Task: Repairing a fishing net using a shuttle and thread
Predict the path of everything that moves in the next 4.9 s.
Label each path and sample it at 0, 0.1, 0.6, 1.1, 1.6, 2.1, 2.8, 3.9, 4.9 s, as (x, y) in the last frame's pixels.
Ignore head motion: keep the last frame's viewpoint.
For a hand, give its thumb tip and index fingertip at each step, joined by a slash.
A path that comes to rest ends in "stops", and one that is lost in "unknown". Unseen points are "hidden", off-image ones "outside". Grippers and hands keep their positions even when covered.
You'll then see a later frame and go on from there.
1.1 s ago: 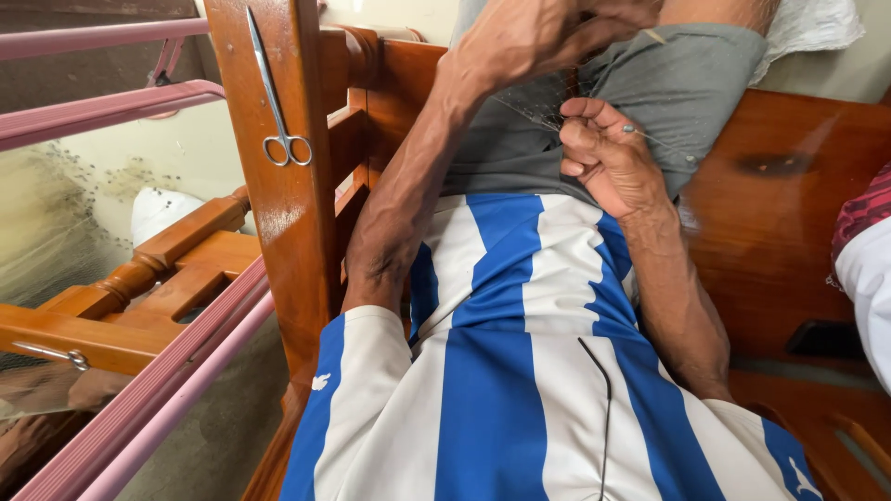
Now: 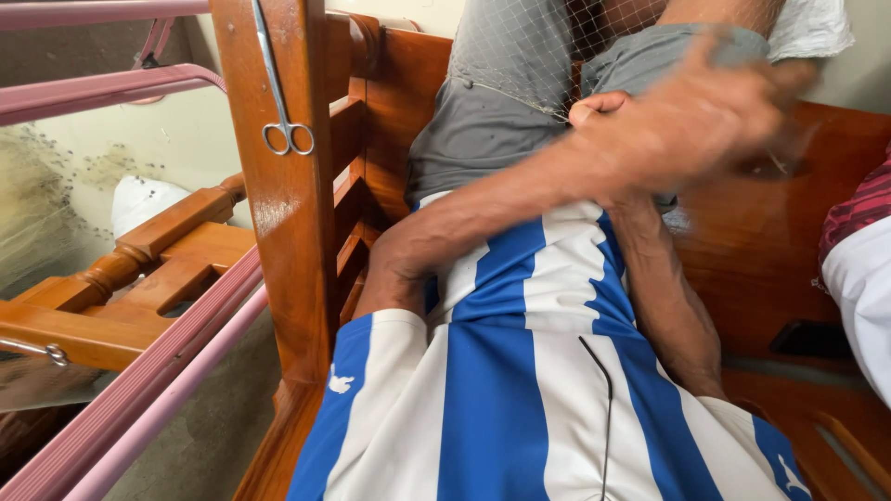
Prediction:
thin wooden netting shuttle: (773, 156) (735, 135) (593, 56) (662, 107) (715, 146) (578, 46) (576, 70) (575, 78) (523, 106)
fine mesh fishing net: (564, 63) (560, 118) (570, 93) (553, 67) (556, 68) (559, 77) (562, 91) (558, 95) (564, 65)
left hand: (757, 158)/(767, 167) (603, 76)/(650, 59) (565, 53)/(597, 45) (784, 146)/(781, 140) (765, 184)/(758, 210) (552, 29)/(580, 23) (569, 51)/(580, 59) (572, 55)/(576, 64) (547, 112)/(564, 96)
right hand: (580, 116)/(594, 122) (577, 121)/(600, 129) (585, 107)/(589, 107) (578, 119)/(588, 100) (589, 108)/(586, 107) (587, 105)/(586, 112) (597, 97)/(600, 107) (595, 109)/(603, 119) (608, 108)/(608, 98)

